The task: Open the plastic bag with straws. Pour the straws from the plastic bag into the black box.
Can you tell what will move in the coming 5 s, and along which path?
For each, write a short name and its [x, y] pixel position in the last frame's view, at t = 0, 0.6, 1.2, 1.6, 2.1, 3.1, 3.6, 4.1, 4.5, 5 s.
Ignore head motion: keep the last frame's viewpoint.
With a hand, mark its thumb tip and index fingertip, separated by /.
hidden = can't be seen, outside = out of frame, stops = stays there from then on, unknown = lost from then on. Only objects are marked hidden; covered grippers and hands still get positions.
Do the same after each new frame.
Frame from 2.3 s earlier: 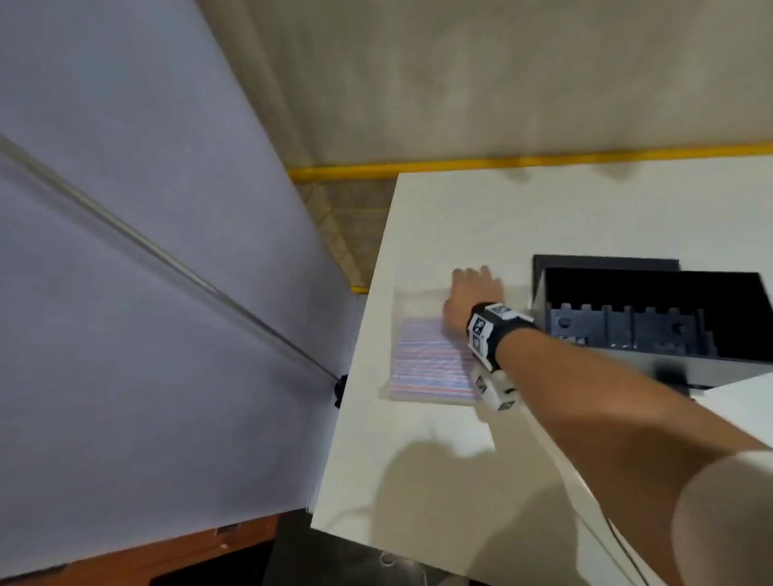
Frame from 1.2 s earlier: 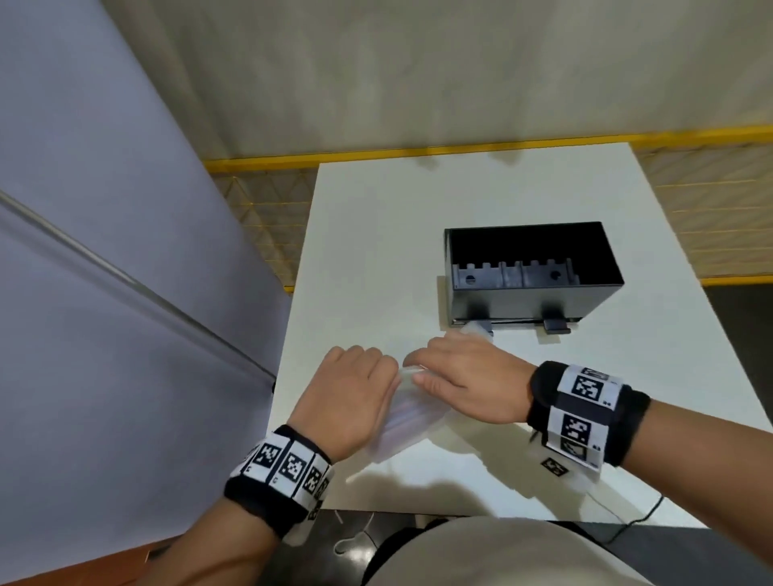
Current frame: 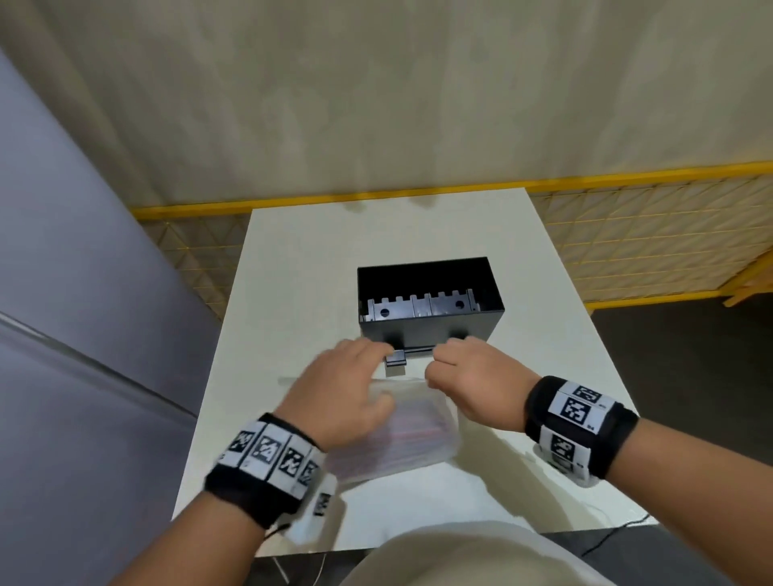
clear plastic bag: [393, 429] [388, 423] [365, 431] [381, 435] [446, 230] [412, 208] [403, 222] [401, 234] [411, 243] [417, 240]
bunch of pink and blue striped straws: [393, 443] [383, 458] [366, 438] [377, 447] [460, 242] [415, 214] [403, 224] [402, 240] [406, 249] [406, 251]
left hand: [382, 390]/[386, 367] [400, 390]/[405, 380] [354, 389]/[306, 346] [380, 448]/[378, 412] [433, 274]/[426, 233] [422, 215]/[407, 196] [398, 225]/[386, 205] [392, 221]/[374, 209] [394, 232]/[376, 220] [393, 231]/[376, 224]
right hand: [455, 389]/[443, 389] [391, 380]/[397, 389] [430, 405]/[426, 402] [422, 419]/[432, 425] [459, 261]/[466, 228] [414, 227]/[427, 181] [433, 229]/[428, 191] [424, 242]/[424, 213] [436, 249]/[437, 223] [443, 250]/[442, 220]

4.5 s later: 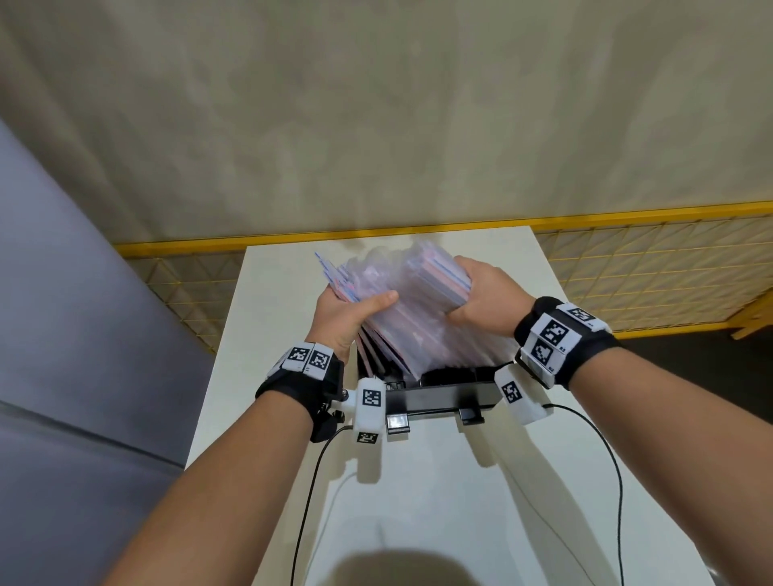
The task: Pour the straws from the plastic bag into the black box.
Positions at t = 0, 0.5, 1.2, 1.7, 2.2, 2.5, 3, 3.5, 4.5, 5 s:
clear plastic bag: [417, 308] [423, 305] [421, 309] [428, 314] [427, 315] [431, 309] [431, 316] [434, 317] stops
bunch of pink and blue striped straws: [411, 314] [411, 317] [406, 319] [410, 328] [402, 333] [400, 336] [404, 343] [407, 346] [411, 348] [415, 345]
left hand: [398, 299]/[378, 279] [397, 298]/[378, 284] [376, 281]/[372, 286] [332, 272]/[365, 287] [320, 277]/[356, 290] [308, 279]/[358, 299] [326, 303]/[338, 298] [370, 334]/[322, 286] [354, 324]/[331, 288] [375, 323]/[382, 313]
right hand: [444, 315]/[445, 286] [451, 317]/[450, 283] [446, 324]/[448, 293] [452, 326]/[458, 300] [456, 326]/[458, 297] [459, 319]/[462, 291] [464, 325]/[463, 293] [468, 327]/[466, 294] [468, 333]/[468, 299] [464, 333]/[458, 306]

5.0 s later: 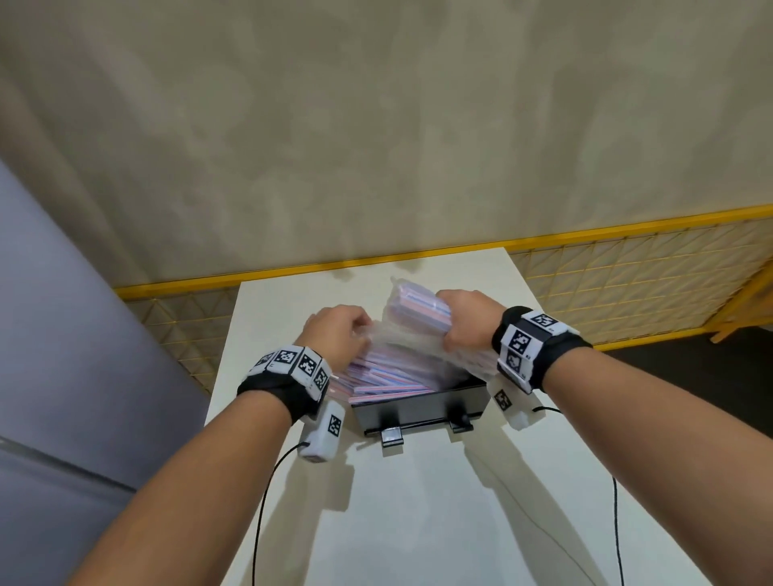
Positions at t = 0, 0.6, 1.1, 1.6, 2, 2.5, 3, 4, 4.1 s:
clear plastic bag: [418, 332] [409, 330] [423, 327] [413, 323] [412, 328] [412, 319] [410, 317] [415, 321] [418, 321]
bunch of pink and blue striped straws: [401, 356] [400, 352] [417, 338] [407, 337] [406, 339] [407, 333] [405, 332] [411, 329] [414, 329]
left hand: [363, 339]/[370, 329] [417, 321]/[403, 281] [392, 301]/[388, 286] [381, 296]/[374, 279] [382, 300]/[376, 287] [374, 297]/[375, 281] [357, 294]/[362, 277] [385, 262]/[371, 266] [386, 266]/[376, 269]
right hand: [444, 342]/[437, 318] [424, 344]/[419, 311] [480, 336]/[481, 321] [481, 333]/[486, 329] [473, 337]/[476, 331] [478, 335]/[482, 335] [466, 338]/[470, 338] [473, 316]/[470, 313] [476, 313]/[476, 315]

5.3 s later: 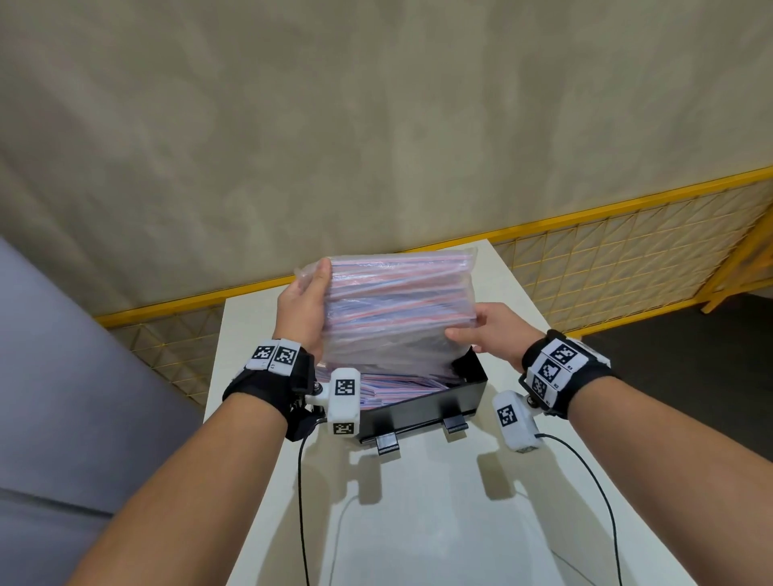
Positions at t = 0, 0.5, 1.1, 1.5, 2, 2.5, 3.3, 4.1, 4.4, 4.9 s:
bunch of pink and blue striped straws: [394, 324] [397, 327] [399, 336] [402, 350] [403, 352] [403, 353] [395, 358] [390, 375] stops
left hand: [331, 262]/[339, 267] [338, 262]/[346, 268] [346, 262]/[353, 265] [352, 266]/[354, 264] [358, 276]/[355, 272] [358, 271]/[353, 265] [351, 291]/[359, 298] [350, 291]/[348, 284] [343, 289]/[349, 289] [332, 283]/[340, 288]
right hand: [450, 334]/[444, 322] [460, 344]/[453, 330] [463, 320]/[462, 307] [463, 293]/[460, 290] [466, 296]/[474, 283] [467, 288]/[472, 288] [455, 326]/[455, 319] [472, 313]/[468, 314] [468, 311]/[465, 314] [465, 316]/[464, 306]

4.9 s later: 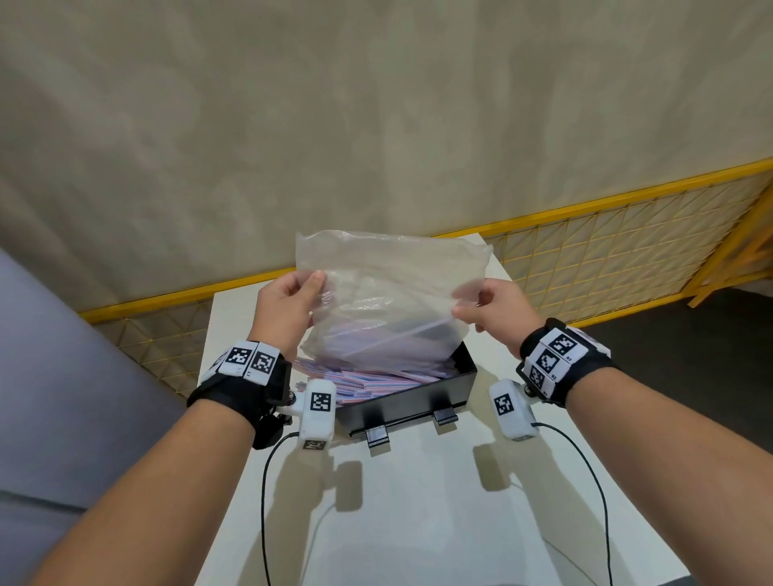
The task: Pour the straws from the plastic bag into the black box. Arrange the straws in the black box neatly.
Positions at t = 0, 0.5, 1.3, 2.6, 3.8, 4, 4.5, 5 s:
clear plastic bag: [389, 300] [389, 298] [388, 292] [203, 487] [263, 372] stops
left hand: [320, 273]/[328, 279] [334, 296]/[330, 292] [324, 284]/[319, 279] [197, 508]/[185, 475] [258, 372]/[253, 361] [304, 326]/[298, 327] [337, 334]/[321, 331] [345, 325]/[347, 332]
right hand: [454, 307]/[454, 297] [457, 304]/[458, 295] [463, 296]/[463, 287] [418, 461]/[414, 459] [437, 384]/[430, 366] [421, 389]/[418, 375] [414, 381]/[412, 334] [412, 380]/[408, 336]

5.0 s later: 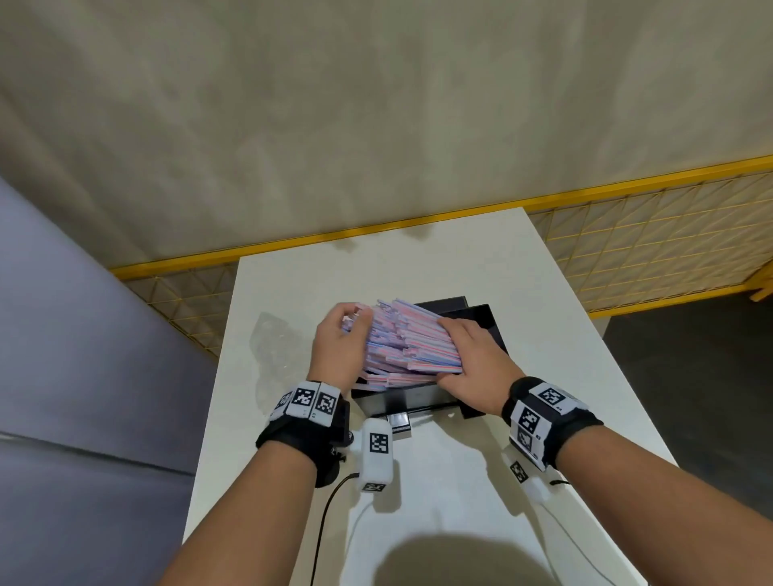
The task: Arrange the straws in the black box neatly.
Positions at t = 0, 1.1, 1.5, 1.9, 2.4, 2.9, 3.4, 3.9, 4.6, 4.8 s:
bunch of pink and blue striped straws: [405, 346] [414, 346] [412, 345] [412, 343] [422, 340] [417, 349] [400, 348] [400, 349] [393, 350] [402, 347]
left hand: [371, 309]/[373, 317] [425, 385]/[428, 301] [427, 389]/[429, 303] [419, 394]/[418, 308] [417, 395]/[406, 311] [435, 370]/[403, 301] [338, 330]/[337, 323] [288, 313]/[297, 304] [365, 298]/[371, 289] [364, 314]/[349, 289]
right hand: [440, 374]/[439, 323] [444, 390]/[431, 370] [433, 394]/[439, 387] [427, 392]/[427, 380] [424, 393]/[425, 365] [443, 385]/[438, 359] [434, 381]/[440, 330] [437, 375]/[442, 324] [415, 340]/[412, 293] [432, 362]/[432, 330]

